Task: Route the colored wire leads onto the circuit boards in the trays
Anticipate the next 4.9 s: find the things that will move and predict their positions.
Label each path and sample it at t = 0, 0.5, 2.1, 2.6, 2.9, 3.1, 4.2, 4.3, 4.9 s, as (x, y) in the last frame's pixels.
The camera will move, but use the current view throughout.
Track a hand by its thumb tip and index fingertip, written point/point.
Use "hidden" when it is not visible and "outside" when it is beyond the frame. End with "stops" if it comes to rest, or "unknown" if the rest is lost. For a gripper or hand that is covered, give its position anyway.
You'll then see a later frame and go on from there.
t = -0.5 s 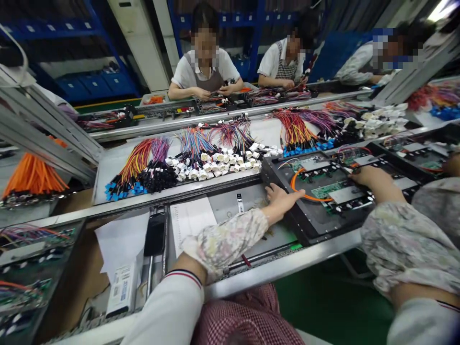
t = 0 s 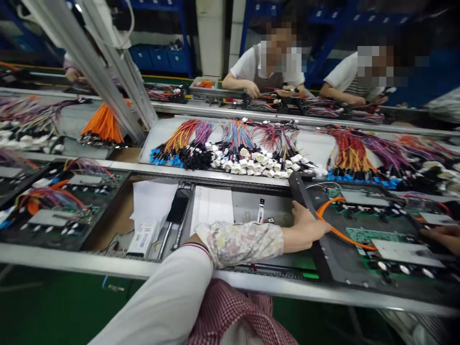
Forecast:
black tray with two circuit boards and orange cables: (299, 226) (227, 218) (154, 215) (120, 214) (116, 207) stops
black tray with two circuit boards and orange cables: outside outside hidden hidden hidden (272, 234) (241, 228) stops
multicolored wire harness with white connector: hidden hidden hidden hidden hidden hidden hidden (258, 137) (239, 186)

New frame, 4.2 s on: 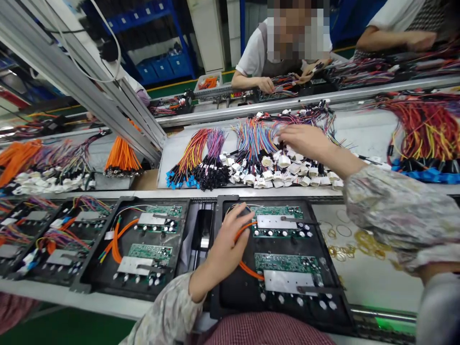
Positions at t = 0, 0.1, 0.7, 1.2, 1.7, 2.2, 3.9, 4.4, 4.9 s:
black tray with two circuit boards and orange cables: (279, 259) (273, 247) stops
multicolored wire harness with white connector: hidden (284, 143) (272, 221) (253, 215) (237, 204) (235, 206) (239, 203) (241, 202) (236, 204)
left hand: (245, 229)/(255, 214) (243, 218)/(250, 205) (252, 205)/(259, 210) (268, 215)/(266, 211) (247, 207)/(251, 205) (247, 204)/(250, 206) stops
right hand: (285, 139)/(279, 141) (297, 138)/(284, 138) (312, 233)/(297, 227) (285, 231)/(283, 237) (274, 206)/(275, 209) (264, 207)/(262, 208) unknown

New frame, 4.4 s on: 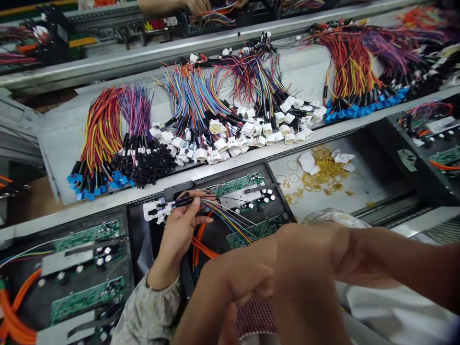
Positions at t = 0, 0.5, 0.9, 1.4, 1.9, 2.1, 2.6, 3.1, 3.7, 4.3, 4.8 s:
left hand: (206, 197)/(204, 196) (203, 196)/(203, 196) (196, 198)/(198, 196) (196, 197)/(199, 195) (197, 193)/(199, 193) (198, 192)/(200, 191) (200, 194)/(202, 190) (197, 193)/(199, 191) stops

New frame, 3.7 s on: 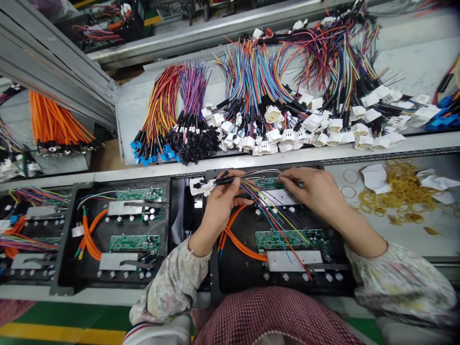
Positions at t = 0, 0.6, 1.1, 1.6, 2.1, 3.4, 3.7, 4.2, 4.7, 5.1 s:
right hand: (283, 179)/(277, 180) (302, 182)/(298, 182) (290, 178)/(285, 178) (289, 182)/(289, 174) (281, 180)/(276, 181) (302, 173)/(296, 174) (281, 191)/(279, 187) (267, 183)/(263, 182) (267, 184)/(262, 182) (267, 185)/(262, 186)

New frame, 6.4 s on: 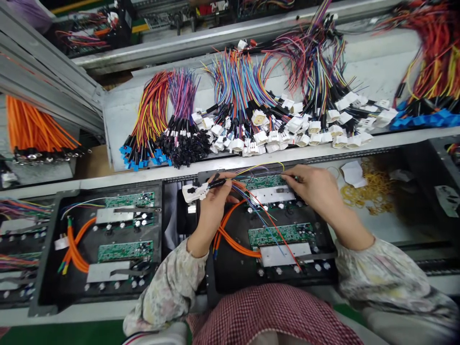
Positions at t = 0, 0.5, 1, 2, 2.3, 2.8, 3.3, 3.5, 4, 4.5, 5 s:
right hand: (285, 175)/(280, 176) (283, 175)/(280, 176) (286, 175)/(283, 177) (307, 177)/(304, 177) (306, 176)/(305, 175) (250, 182)/(246, 181) (246, 184)/(245, 185) (260, 201)/(265, 204) (269, 179)/(267, 180) (267, 188)/(270, 181) (291, 176)/(287, 176)

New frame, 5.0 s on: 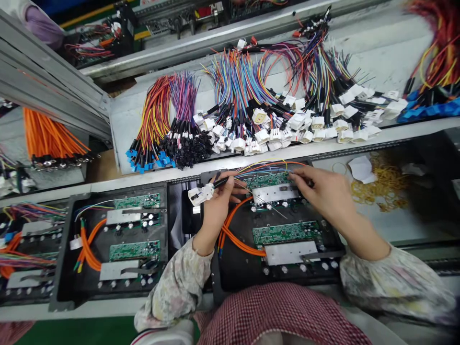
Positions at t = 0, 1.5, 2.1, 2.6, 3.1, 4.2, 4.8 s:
purple wire harness with black connector: hidden hidden hidden (191, 137) (209, 129) (260, 199) (239, 185)
left hand: (235, 176)/(237, 175) (236, 183)/(239, 174) (217, 187)/(239, 174) (205, 150)/(199, 139) (212, 135)/(213, 138) (260, 192)/(261, 189) (236, 178)/(242, 174)
right hand: (294, 174)/(291, 173) (276, 179)/(272, 179) (269, 178)/(265, 179) unknown

